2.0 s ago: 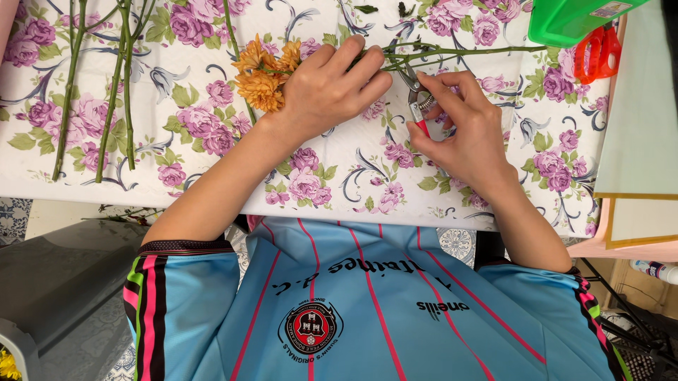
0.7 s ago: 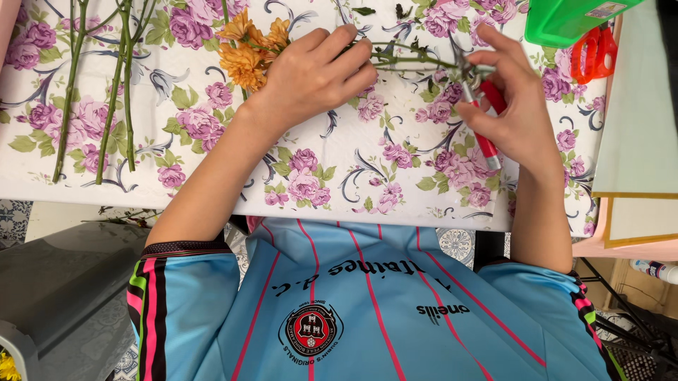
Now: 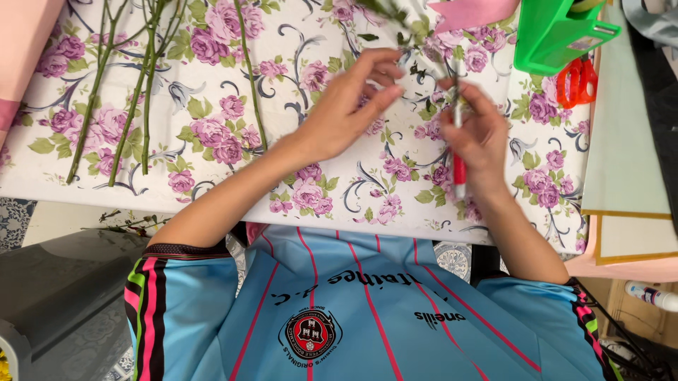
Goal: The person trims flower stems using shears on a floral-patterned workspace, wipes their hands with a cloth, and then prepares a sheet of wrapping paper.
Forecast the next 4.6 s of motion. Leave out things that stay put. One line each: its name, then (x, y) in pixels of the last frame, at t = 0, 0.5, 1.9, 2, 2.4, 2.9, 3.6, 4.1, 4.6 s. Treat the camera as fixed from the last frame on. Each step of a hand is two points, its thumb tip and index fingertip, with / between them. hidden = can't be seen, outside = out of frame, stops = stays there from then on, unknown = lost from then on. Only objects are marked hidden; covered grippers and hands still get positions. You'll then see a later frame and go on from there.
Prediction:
orange chrysanthemum stem: (394, 17) (331, 6) (389, 60) (389, 60) (389, 64) (387, 64) (389, 71) (386, 70) (382, 62)
red-handled pruning shears: (458, 122) (458, 106) (425, 97) (424, 97) (425, 94) (421, 94) (418, 95) (417, 95) (433, 87)
left hand: (398, 91)/(391, 72) (336, 30)/(361, 17) (375, 74)/(381, 64) (377, 76)/(381, 67) (379, 78)/(378, 73) (379, 79)/(379, 73) (379, 86)/(381, 80) (375, 84)/(377, 78) (369, 76)/(373, 69)
right hand: (438, 129)/(444, 83) (445, 125)/(449, 77) (397, 119)/(428, 62) (396, 120)/(425, 64) (397, 115)/(432, 62) (392, 114)/(430, 63) (399, 108)/(428, 66) (403, 105)/(422, 72) (419, 96)/(437, 69)

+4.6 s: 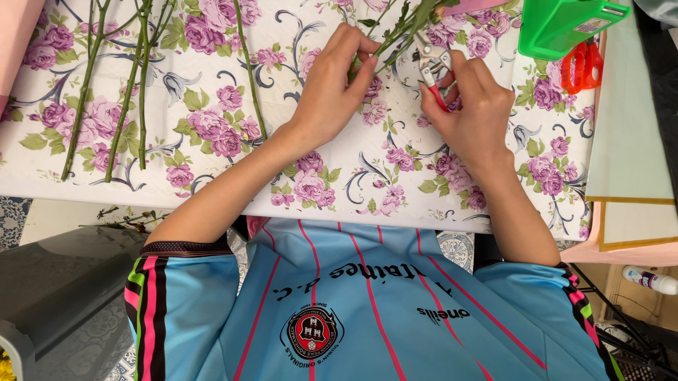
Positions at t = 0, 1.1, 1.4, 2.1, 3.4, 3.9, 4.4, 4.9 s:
orange chrysanthemum stem: (383, 47) (383, 42) (369, 37) (377, 54) (377, 57) (379, 55) (381, 60) (381, 61)
red-handled pruning shears: (436, 72) (447, 76) (476, 62) (467, 70) (419, 95) (415, 92) stops
left hand: (370, 62)/(374, 54) (372, 53)/(379, 44) (369, 42)/(372, 37) (369, 52)/(382, 60) (373, 68)/(390, 41) (368, 69)/(376, 69) (376, 67)/(373, 75) (373, 68)/(372, 76)
right hand: (421, 82)/(440, 53) (417, 94)/(445, 52) (441, 79)/(477, 33) (431, 86)/(470, 40) (394, 116)/(418, 70) (390, 112)/(419, 68) (389, 114)/(416, 72) (392, 110)/(412, 81)

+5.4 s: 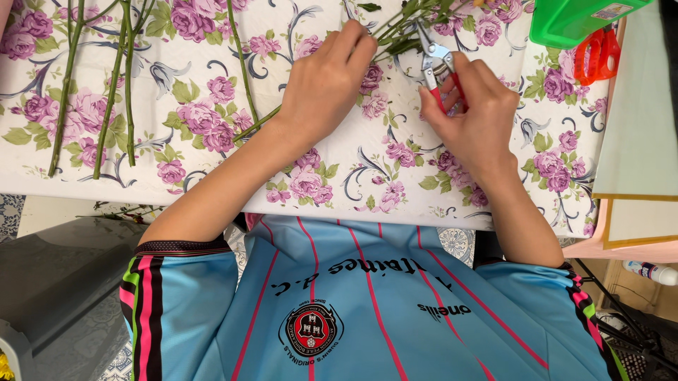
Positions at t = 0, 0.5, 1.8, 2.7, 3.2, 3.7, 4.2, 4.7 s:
orange chrysanthemum stem: (377, 42) (375, 36) (391, 62) (370, 43) (382, 53) (387, 57) stops
red-handled pruning shears: (440, 72) (430, 76) (423, 80) (442, 70) (439, 76) (435, 78) (431, 79) (445, 71)
left hand: (365, 48)/(368, 55) (363, 38)/(372, 50) (384, 65)/(388, 81) (364, 39)/(376, 59) (369, 55)/(377, 73) (378, 50)/(381, 83) stops
right hand: (418, 87)/(442, 59) (404, 100)/(435, 48) (405, 91)/(428, 51) (411, 87)/(447, 43) (408, 94)/(444, 44) (406, 98)/(440, 50) (404, 96)/(435, 53) (414, 90)/(453, 40)

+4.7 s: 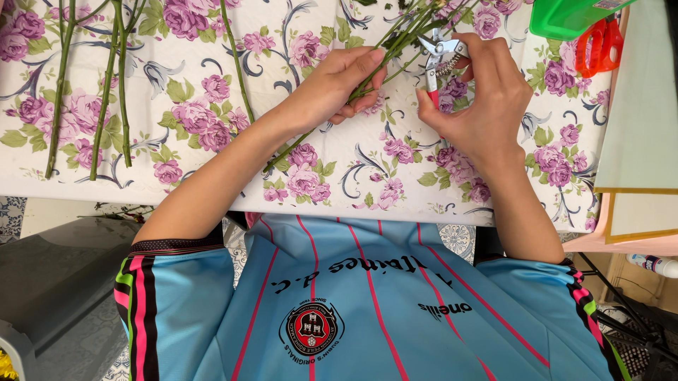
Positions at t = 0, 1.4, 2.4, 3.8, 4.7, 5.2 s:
orange chrysanthemum stem: (387, 56) (382, 51) (358, 34) (380, 52) stops
red-handled pruning shears: (443, 66) (429, 70) (448, 70) (458, 55) stops
left hand: (376, 48)/(377, 81) (373, 45)/(374, 77) (365, 42)/(361, 31) (370, 54)/(366, 75) (374, 58)/(369, 66) (371, 52)/(364, 60)
right hand: (411, 86)/(451, 34) (412, 80)/(433, 49) (416, 91)/(444, 45) (424, 71)/(472, 21) (428, 66)/(465, 32) (433, 63)/(464, 30)

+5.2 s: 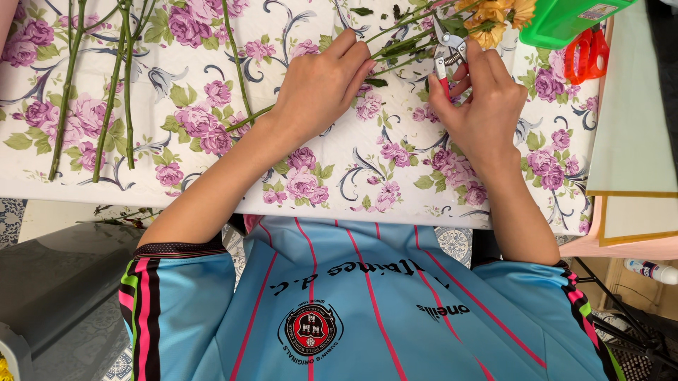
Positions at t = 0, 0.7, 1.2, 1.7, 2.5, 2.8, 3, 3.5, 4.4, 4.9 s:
orange chrysanthemum stem: (373, 59) (357, 39) (357, 39) (359, 40) (354, 35) (334, 18) (348, 30) (355, 35) (362, 43) (355, 35)
red-handled pruning shears: (450, 60) (458, 59) (442, 75) (442, 81) (445, 71) (446, 69) (460, 59) (457, 60) (450, 64) (464, 63)
left hand: (369, 61)/(362, 68) (354, 25)/(349, 35) (354, 24)/(352, 38) (359, 27)/(356, 39) (350, 27)/(349, 38) (336, 22)/(335, 27) (343, 34)/(345, 46) (352, 40)/(352, 55) (359, 48)/(357, 61) (352, 40)/(354, 54)
right hand: (427, 71)/(456, 40) (428, 77)/(467, 35) (413, 94)/(441, 54) (419, 97)/(437, 65) (429, 86)/(447, 60) (421, 89)/(449, 50) (428, 79)/(464, 34) (426, 78)/(465, 28) (426, 75)/(456, 41) (434, 72)/(466, 36)

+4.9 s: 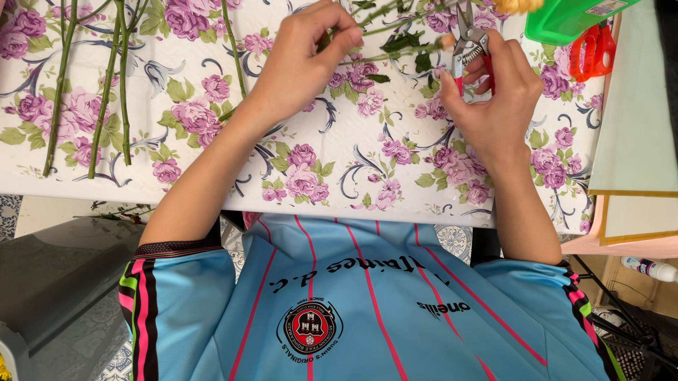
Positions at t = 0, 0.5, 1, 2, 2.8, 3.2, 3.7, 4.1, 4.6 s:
orange chrysanthemum stem: (358, 28) (339, 13) (375, 57) (378, 78) (376, 85) (370, 70) (357, 34) (358, 40) (356, 34)
red-handled pruning shears: (469, 58) (453, 66) (465, 62) (464, 65) (453, 69) (472, 79) (476, 78) (450, 82) (472, 73)
left hand: (355, 33)/(357, 47) (325, 6)/(333, 25) (366, 51)/(367, 74) (370, 77)/(361, 90) (368, 83)/(358, 94) (370, 65)/(365, 84) (347, 35)/(349, 37) (370, 25)/(364, 36) (344, 31)/(357, 37)
right hand: (438, 67)/(472, 30) (420, 81)/(460, 35) (428, 76)/(475, 26) (426, 81)/(469, 31) (415, 82)/(463, 35) (449, 92)/(449, 44) (503, 70)/(445, 59) (420, 102)/(445, 52) (443, 92)/(456, 40)

